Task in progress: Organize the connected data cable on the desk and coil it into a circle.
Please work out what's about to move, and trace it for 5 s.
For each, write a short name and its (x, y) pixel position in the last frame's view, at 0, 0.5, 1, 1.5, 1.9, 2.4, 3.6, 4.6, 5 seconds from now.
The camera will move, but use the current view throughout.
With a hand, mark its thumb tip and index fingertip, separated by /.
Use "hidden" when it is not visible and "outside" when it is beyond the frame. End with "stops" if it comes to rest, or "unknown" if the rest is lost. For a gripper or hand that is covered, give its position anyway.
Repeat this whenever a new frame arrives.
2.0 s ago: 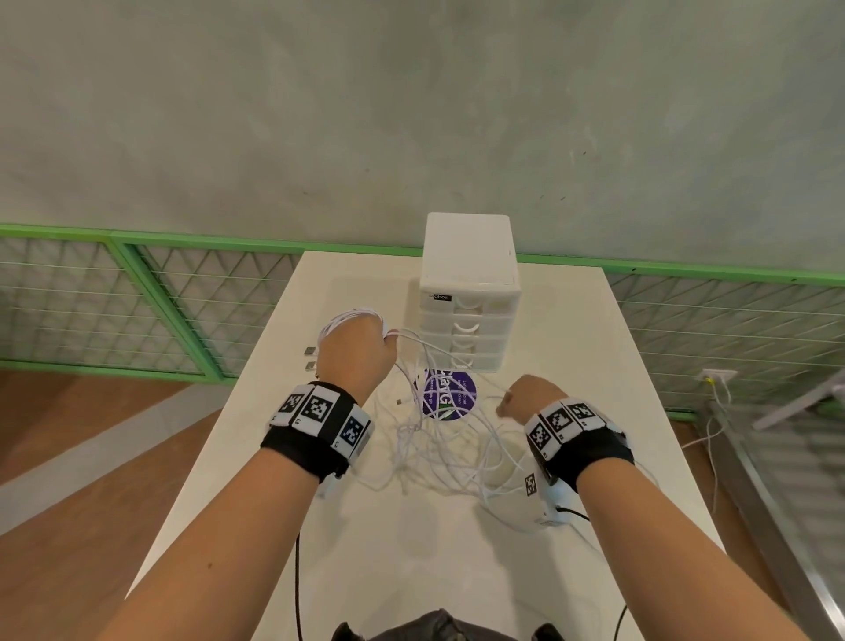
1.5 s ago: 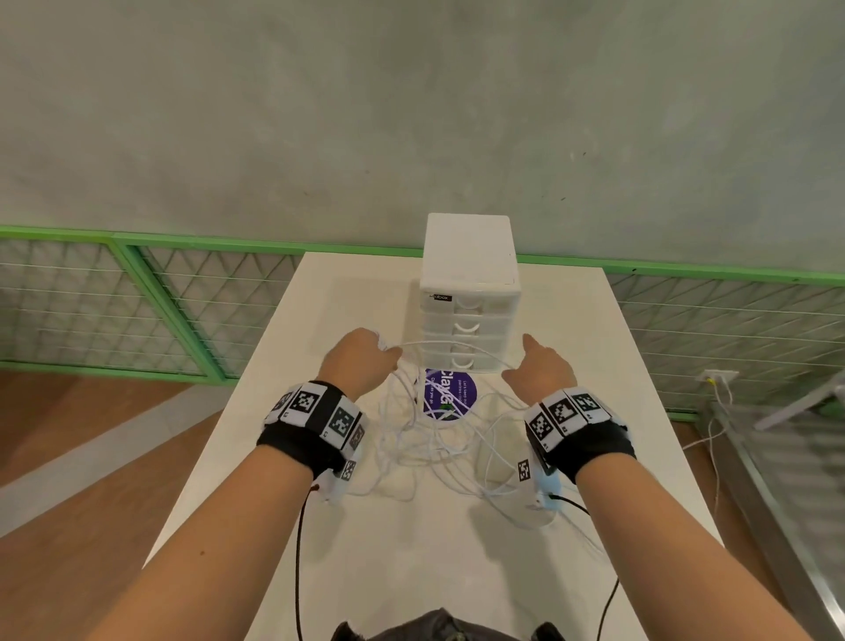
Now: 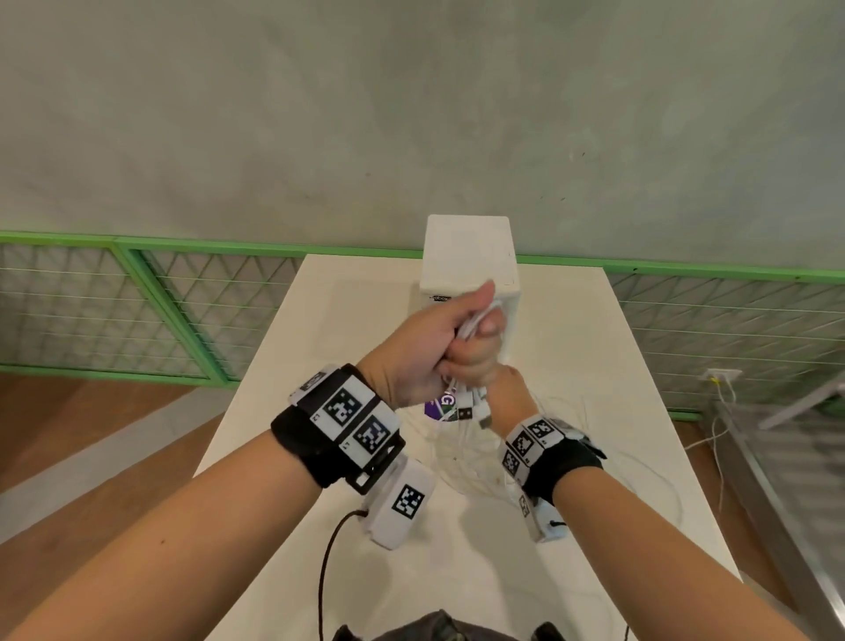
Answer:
white data cable bundle: (465, 390) (411, 344) (445, 383) (444, 389) (423, 391) (421, 383) (414, 362) (412, 374) (410, 346)
left hand: (487, 286)/(483, 336) (391, 235)/(406, 253) (460, 352)/(425, 375) (439, 368)/(402, 376) (400, 350)/(368, 359) (413, 359)/(390, 371) (422, 309)/(398, 333) (393, 318)/(366, 341) (385, 285)/(356, 313)
right hand: (468, 383)/(468, 389) (414, 419)/(430, 410) (453, 379)/(444, 362) (505, 317)/(499, 328) (504, 358)/(496, 355) (451, 354)/(429, 346) (464, 361)/(445, 352) (508, 346)/(540, 305) (492, 351)/(484, 347)

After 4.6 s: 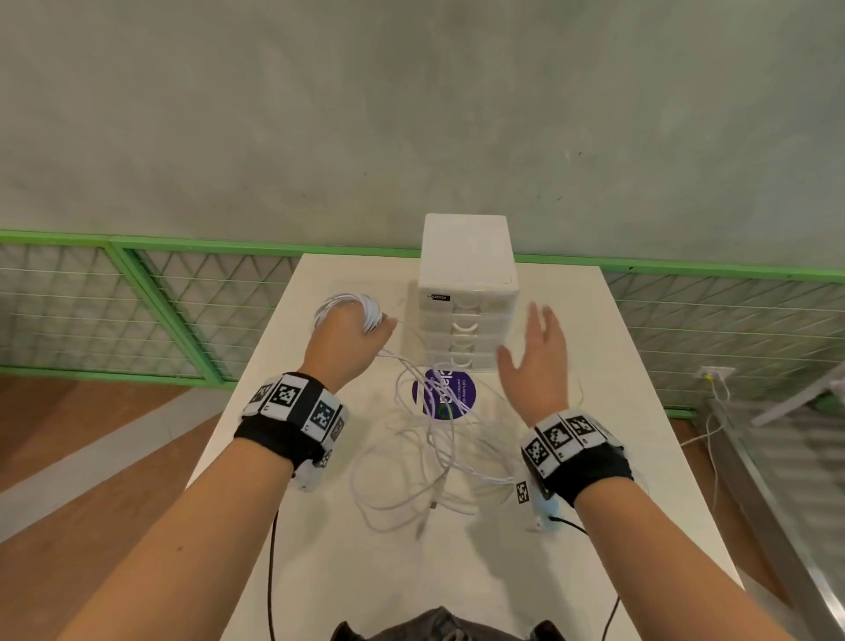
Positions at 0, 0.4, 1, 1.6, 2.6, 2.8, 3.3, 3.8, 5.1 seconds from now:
white data cable bundle: (412, 373) (409, 344) (414, 336) (415, 326) (443, 344) (436, 338) (451, 364) (437, 340) (439, 357)
left hand: (392, 316)/(365, 340) (384, 283)/(356, 312) (369, 253)/(341, 280) (395, 221)/(373, 260) (442, 320)/(418, 359) (438, 309)/(416, 341) (472, 373)/(439, 389) (420, 269)/(413, 318) (447, 356)/(424, 375)
right hand: (506, 344)/(538, 303) (490, 349)/(483, 345) (514, 360)/(528, 329) (449, 405)/(465, 413) (454, 326)/(437, 309) (433, 350)/(425, 339) (446, 372)/(446, 374) (421, 362)/(431, 371) (441, 349)/(440, 345)

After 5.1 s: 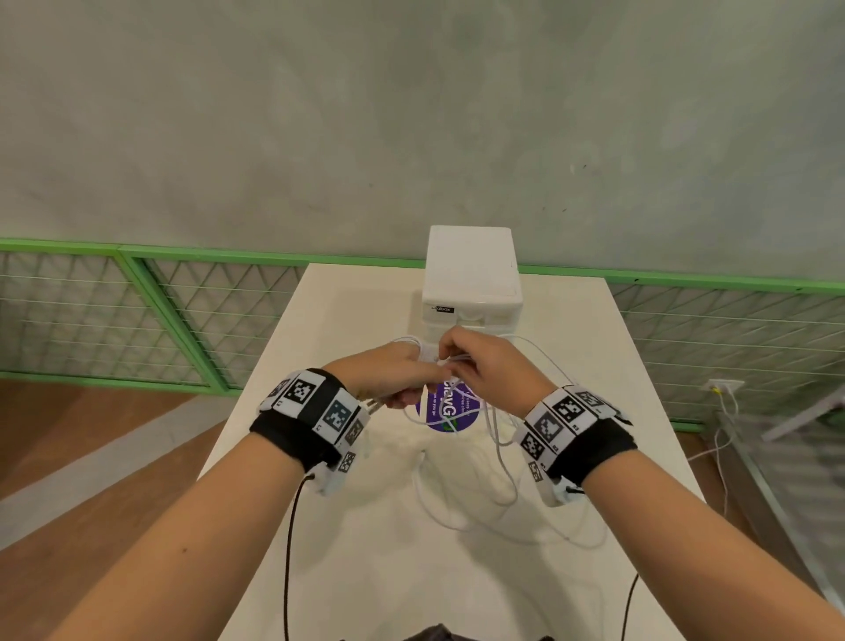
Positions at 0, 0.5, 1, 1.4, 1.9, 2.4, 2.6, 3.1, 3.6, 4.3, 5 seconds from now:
white data cable bundle: (442, 370) (435, 365) (454, 368) (454, 297) (431, 311) (432, 324) (430, 317) (439, 330) (401, 315) (426, 366) (391, 353)
left hand: (451, 370)/(427, 389) (461, 363)/(428, 388) (471, 379)/(438, 402) (445, 264)/(435, 323) (421, 272)/(411, 315) (436, 286)/(423, 330) (428, 273)/(420, 322) (445, 281)/(445, 329) (377, 251)/(409, 274) (446, 328)/(434, 373) (357, 286)/(351, 310)
right hand: (445, 363)/(444, 358) (438, 387)/(424, 343) (470, 363)/(476, 359) (474, 392)/(488, 401) (477, 394)/(499, 319) (434, 335)/(423, 328) (431, 332)/(421, 343) (424, 365)/(412, 368) (393, 397)/(394, 399) (431, 364)/(443, 344) (520, 418)/(499, 409)

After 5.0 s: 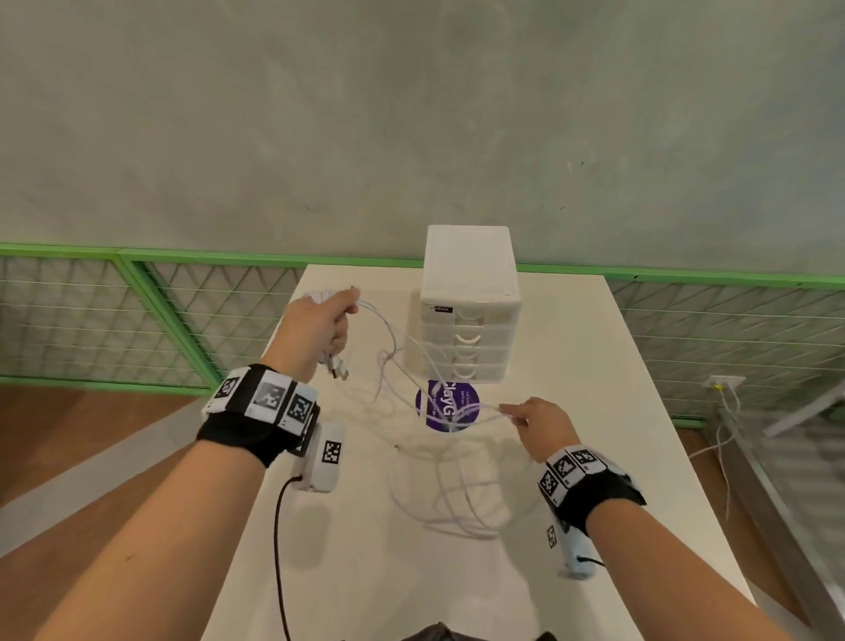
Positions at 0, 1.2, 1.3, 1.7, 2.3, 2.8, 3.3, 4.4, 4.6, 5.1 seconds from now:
white data cable bundle: (389, 354) (402, 284) (406, 294) (418, 316) (434, 342) (369, 302) (416, 363) (447, 336) (447, 348) (371, 321)
left hand: (355, 287)/(349, 312) (374, 243)/(371, 269) (381, 252)/(378, 276) (433, 284)/(421, 314) (449, 293)/(447, 330) (362, 247)/(381, 273) (435, 308)/(439, 354) (459, 289)/(490, 303) (458, 308)/(490, 306) (345, 257)/(360, 281)
right hand: (520, 418)/(499, 408) (500, 417)/(510, 421) (486, 437)/(515, 410) (438, 344)/(428, 323) (437, 339)/(422, 333) (411, 411)/(395, 412) (437, 334)/(423, 325) (450, 353)/(440, 351) (434, 396)/(433, 408) (414, 424)/(411, 424)

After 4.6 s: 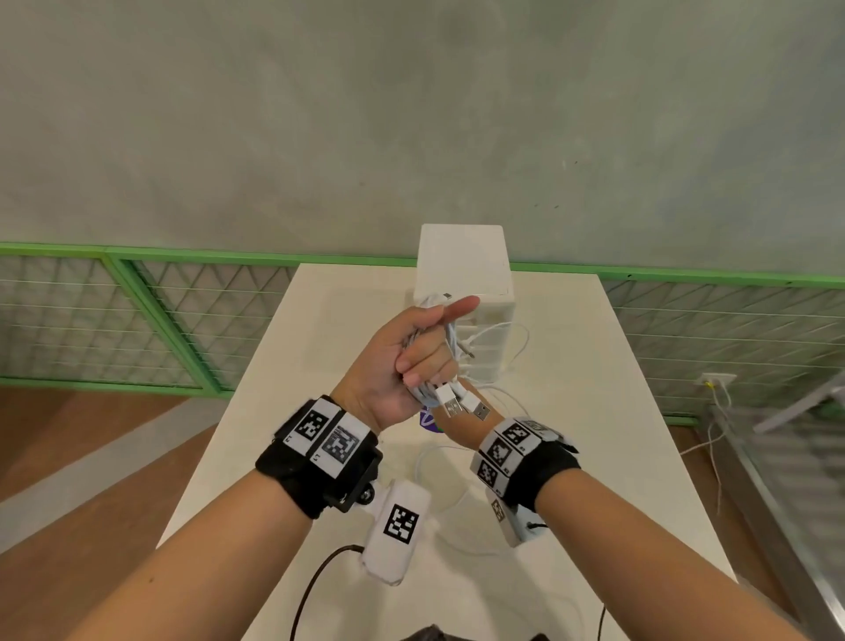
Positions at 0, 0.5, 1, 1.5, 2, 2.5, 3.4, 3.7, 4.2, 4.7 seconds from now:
white data cable bundle: (440, 350) (363, 323) (372, 332) (377, 338) (402, 329) (362, 321) (308, 331) (367, 332) (438, 364) (399, 323)
left hand: (450, 310)/(482, 308) (336, 258)/(350, 283) (415, 336)/(386, 378) (417, 363)/(371, 365) (441, 340)/(422, 366) (399, 320)/(379, 351) (336, 331)/(322, 355) (400, 336)/(375, 356) (469, 384)/(440, 398) (381, 248)/(413, 289)
right hand: (427, 397)/(426, 410) (407, 426)/(403, 427) (422, 381)/(414, 376) (487, 377)/(473, 371) (424, 382)/(446, 370) (454, 366)/(450, 375) (527, 415)/(541, 424) (480, 387)/(486, 333) (448, 353)/(426, 348) (419, 403)/(416, 413)

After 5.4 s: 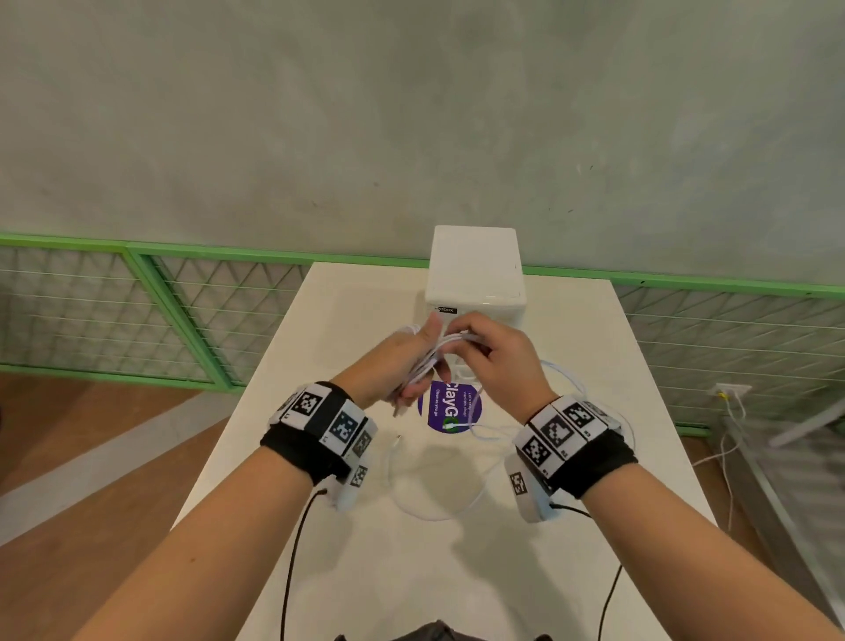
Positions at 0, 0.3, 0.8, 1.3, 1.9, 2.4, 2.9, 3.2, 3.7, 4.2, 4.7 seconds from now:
white data cable bundle: (426, 357) (444, 348) (416, 310) (357, 293) (426, 378) (433, 337) (393, 276) (403, 317) (412, 348) (425, 346) (387, 278)
left hand: (445, 313)/(446, 380) (467, 357)/(449, 381) (411, 244)/(432, 273) (413, 299)/(393, 301) (465, 347)/(458, 392) (425, 278)/(458, 337) (381, 226)/(416, 250) (440, 312)/(422, 361) (427, 363)/(410, 384) (446, 310)/(449, 363) (383, 234)/(409, 271)
right hand: (446, 339)/(443, 338) (465, 326)/(446, 323) (437, 404)/(436, 414) (422, 398)/(415, 401) (456, 331)/(442, 318) (465, 356)/(456, 362) (434, 420)/(421, 425) (440, 371)/(427, 374) (463, 370)/(456, 369) (462, 353)/(453, 362) (440, 387)/(427, 396)

